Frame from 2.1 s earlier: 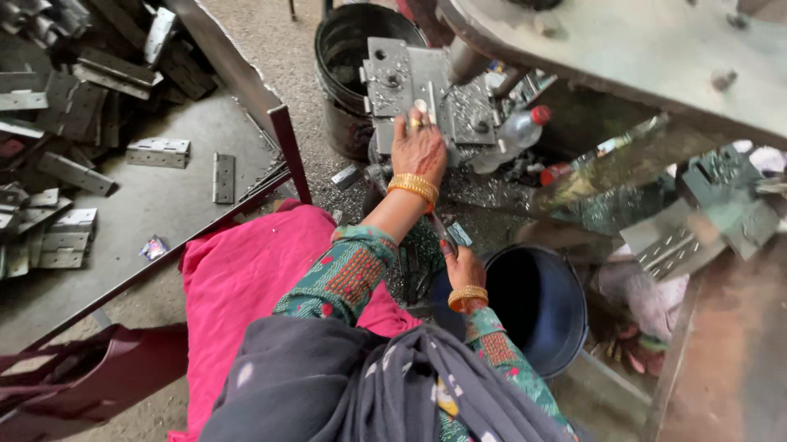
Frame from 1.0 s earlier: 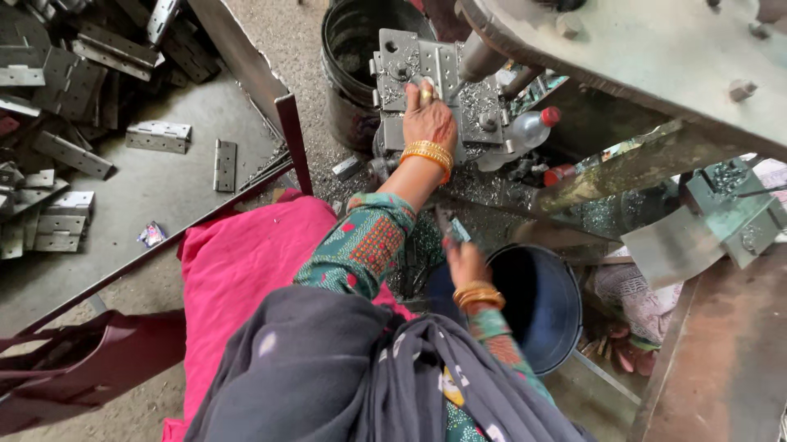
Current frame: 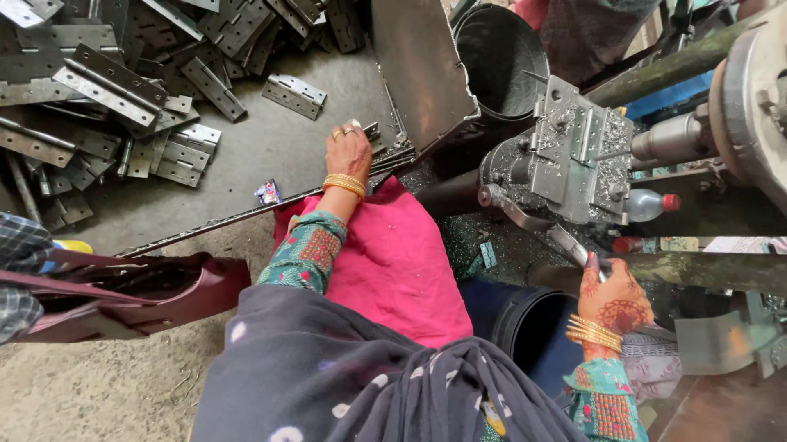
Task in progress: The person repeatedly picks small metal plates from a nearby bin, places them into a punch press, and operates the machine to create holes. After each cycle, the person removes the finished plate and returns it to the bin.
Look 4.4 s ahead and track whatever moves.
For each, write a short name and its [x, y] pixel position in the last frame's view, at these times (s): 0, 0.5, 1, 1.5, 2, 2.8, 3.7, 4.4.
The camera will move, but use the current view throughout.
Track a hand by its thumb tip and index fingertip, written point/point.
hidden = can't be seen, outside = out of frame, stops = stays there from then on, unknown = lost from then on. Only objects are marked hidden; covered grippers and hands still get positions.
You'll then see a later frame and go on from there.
metal machine lever handle: [567, 243] [574, 252] [585, 267] [533, 272] [536, 269] [539, 265] [570, 261] [530, 273]
steel hinge plate: [587, 136] [587, 136] [587, 136] [613, 99] [600, 102] hidden hidden hidden
steel hinge plate: [366, 135] [471, 180] [590, 195] [601, 158] [588, 153] [596, 123] [591, 181] [590, 167]
left hand: [359, 134]/[355, 128] [442, 183]/[441, 164] [567, 226]/[558, 213] [570, 195]/[562, 183] [570, 180]/[564, 166] [573, 159]/[574, 140] [574, 210]/[567, 197] [584, 195]/[575, 179]
right hand: [590, 257]/[607, 266] [574, 268]/[597, 273] [596, 285]/[599, 281] [534, 297]/[547, 294] [538, 295]/[546, 296] [547, 291]/[554, 288] [588, 287]/[591, 284] [531, 296]/[544, 293]

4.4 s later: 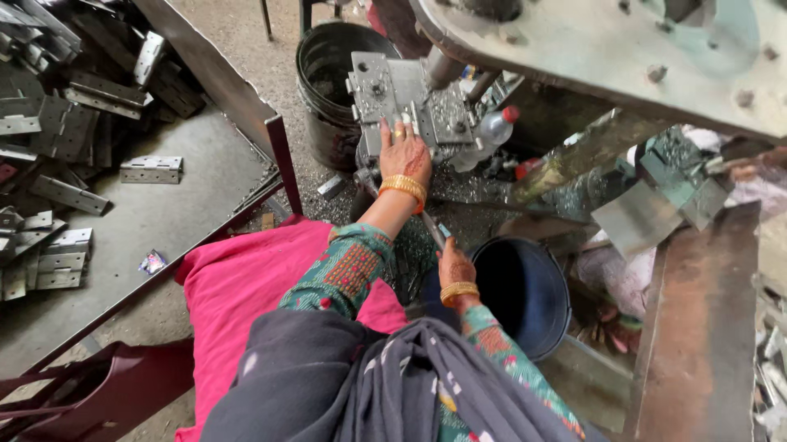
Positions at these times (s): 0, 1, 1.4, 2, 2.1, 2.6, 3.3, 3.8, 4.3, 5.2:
metal machine lever handle: [434, 231] [440, 221] [431, 226] [428, 207] [433, 208] [428, 206] [440, 205] [444, 209] [433, 239] [435, 238]
steel hinge plate: [413, 120] [405, 93] [404, 100] [404, 100] [404, 100] [404, 100] [404, 100] [404, 100] [407, 87] hidden
steel hinge plate: [151, 169] [151, 169] [151, 169] [158, 177] [203, 178] [210, 180] [373, 146] [413, 143] [411, 131] [407, 105]
left hand: [422, 145]/[414, 136] [410, 131]/[405, 110] [382, 139]/[381, 126] [173, 191]/[164, 177] [219, 206]/[219, 190] [222, 192]/[222, 177] [364, 174]/[368, 162] [420, 169]/[411, 150] [418, 158]/[408, 143] [411, 136]/[407, 121]
right hand: [444, 250]/[454, 242] [447, 250]/[456, 246] [440, 253]/[452, 249] [448, 213]/[461, 217] [448, 213]/[462, 217] [445, 210]/[457, 217] [453, 212]/[467, 213] [465, 219]/[466, 216] [443, 261]/[452, 259] [442, 257]/[454, 250]

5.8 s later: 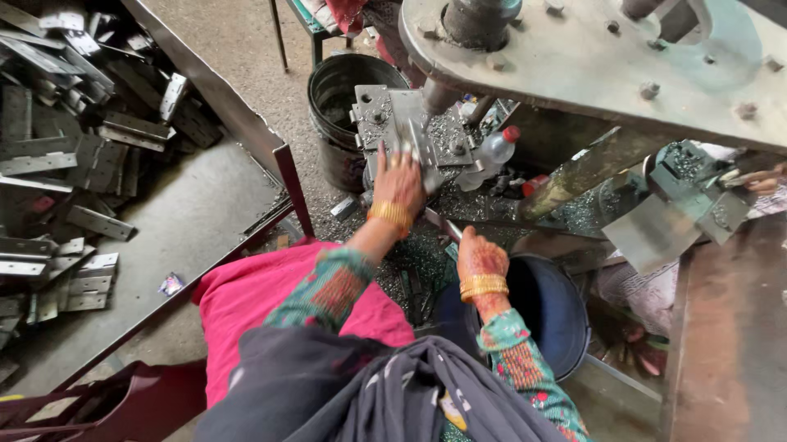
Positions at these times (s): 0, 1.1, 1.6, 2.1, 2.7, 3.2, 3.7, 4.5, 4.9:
metal machine lever handle: [444, 226] [457, 234] [443, 245] [448, 242] [455, 234] [455, 232] [482, 232] [471, 228] [471, 228]
steel hinge plate: [412, 140] [424, 137] [418, 125] [422, 111] [411, 105] [412, 124] hidden hidden hidden
steel hinge plate: hidden hidden hidden hidden hidden hidden [164, 195] [235, 187] [235, 187]
left hand: [420, 174]/[412, 150] [435, 160]/[422, 154] [425, 150]/[415, 139] [427, 147]/[420, 130] [414, 133]/[413, 114] [226, 236]/[214, 227] [182, 203]/[164, 184] [250, 228]/[225, 221] [181, 212]/[172, 212]
right hand: [471, 244]/[475, 241] [468, 254]/[476, 250] [455, 261]/[465, 258] [453, 263]/[465, 253] [474, 254]/[483, 245] [477, 237]/[489, 242] [504, 236]/[512, 238] [495, 235]/[508, 239] [493, 234]/[505, 241]

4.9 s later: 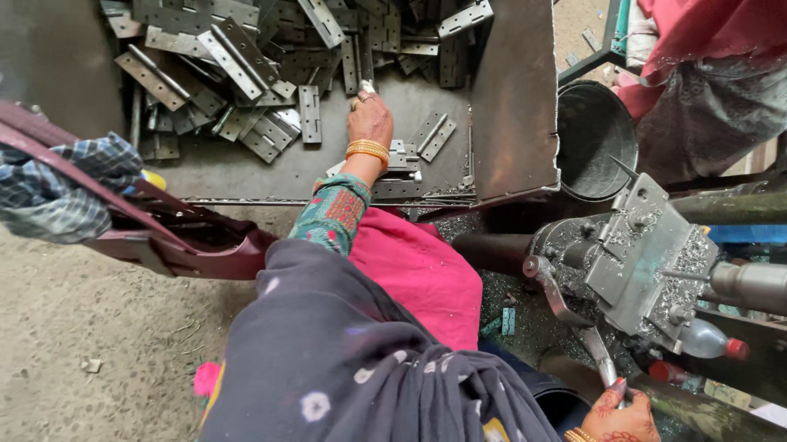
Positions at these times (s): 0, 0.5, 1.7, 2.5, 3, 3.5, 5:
metal machine lever handle: [599, 354] [598, 352] [618, 375] [571, 362] [560, 360] [573, 350] [608, 369]
steel hinge plate: [396, 187] [396, 187] [626, 272] [646, 263] [640, 261] [657, 237] [639, 288]
steel hinge plate: [310, 114] [350, 115] [389, 134] stops
steel hinge plate: [360, 96] [401, 105] stops
left hand: [376, 110]/[369, 103] [336, 123]/[330, 112] [634, 290]/[637, 275] [641, 304]/[632, 290] [637, 305]/[623, 290] [638, 279]/[637, 259] [647, 328]/[662, 320]
right hand: [619, 383]/[621, 396] [614, 379]/[623, 395] [629, 393]/[655, 389] [559, 382]/[574, 388] [555, 380]/[568, 384] [552, 377]/[563, 387] [601, 395]/[628, 395]

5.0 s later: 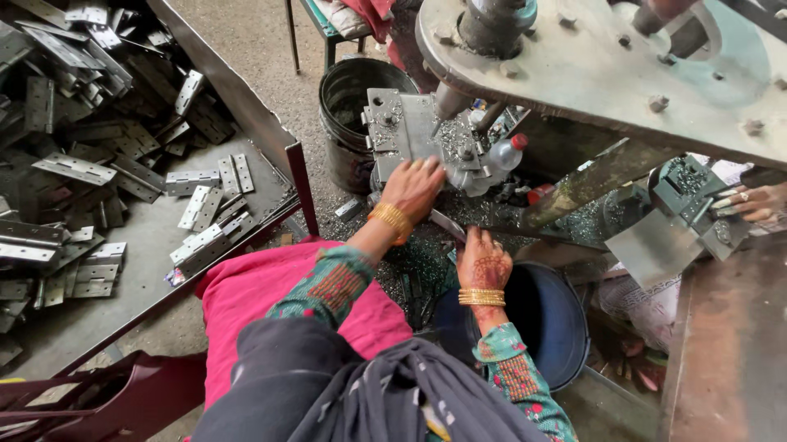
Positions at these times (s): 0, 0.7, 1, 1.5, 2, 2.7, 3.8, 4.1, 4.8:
metal machine lever handle: [448, 225] [455, 231] [444, 247] [437, 248] [438, 248] [444, 241] [442, 241] [454, 237] [447, 244]
steel hinge plate: [427, 160] [423, 150] [424, 140] [416, 130] [419, 117] [416, 111] stops
steel hinge plate: [199, 249] [199, 249] [199, 249] [199, 249] [199, 249] [199, 249] [423, 151] [427, 157] [420, 149]
left hand: [437, 179]/[443, 166] [434, 176]/[423, 163] [428, 165]/[420, 148] [424, 156]/[417, 140] [418, 153]/[412, 140] [337, 201]/[331, 188] [432, 174]/[429, 172] [438, 191]/[431, 197] [426, 170]/[419, 158]
right hand: [459, 244]/[471, 229] [469, 240]/[476, 237] [452, 263]/[465, 258] [448, 268]/[458, 261] [445, 268]/[456, 261] [447, 265]/[458, 264] [452, 261]/[461, 255] [458, 249]/[467, 247] [457, 260]/[466, 258]

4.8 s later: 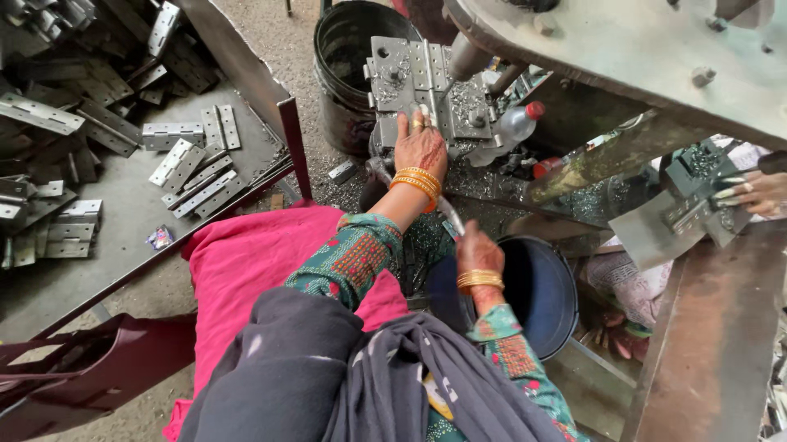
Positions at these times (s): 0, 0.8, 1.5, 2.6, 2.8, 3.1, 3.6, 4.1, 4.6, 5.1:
metal machine lever handle: [451, 216] [446, 224] [439, 221] [455, 200] [451, 198] [450, 202] [444, 213] [451, 208] [447, 213] [438, 224]
steel hinge plate: [430, 113] [430, 113] [422, 81] [451, 100] [432, 119] [424, 119] [427, 109] [428, 104] [426, 81] [420, 66]
left hand: [436, 137]/[428, 123] [435, 135]/[429, 121] [425, 106]/[420, 91] [453, 125]/[450, 121] [436, 147]/[431, 140] [439, 140]/[429, 126] [435, 138]/[424, 130] [433, 134]/[423, 132] [429, 111]/[420, 94] [435, 95]/[427, 79]
right hand: [461, 233]/[471, 231] [452, 241]/[464, 235] [448, 240]/[457, 233] [464, 204]/[466, 214] [468, 213]/[477, 210] [474, 212]/[478, 207] [452, 232]/[465, 228] [453, 237]/[466, 237] [452, 234]/[464, 231] [444, 237]/[459, 233]

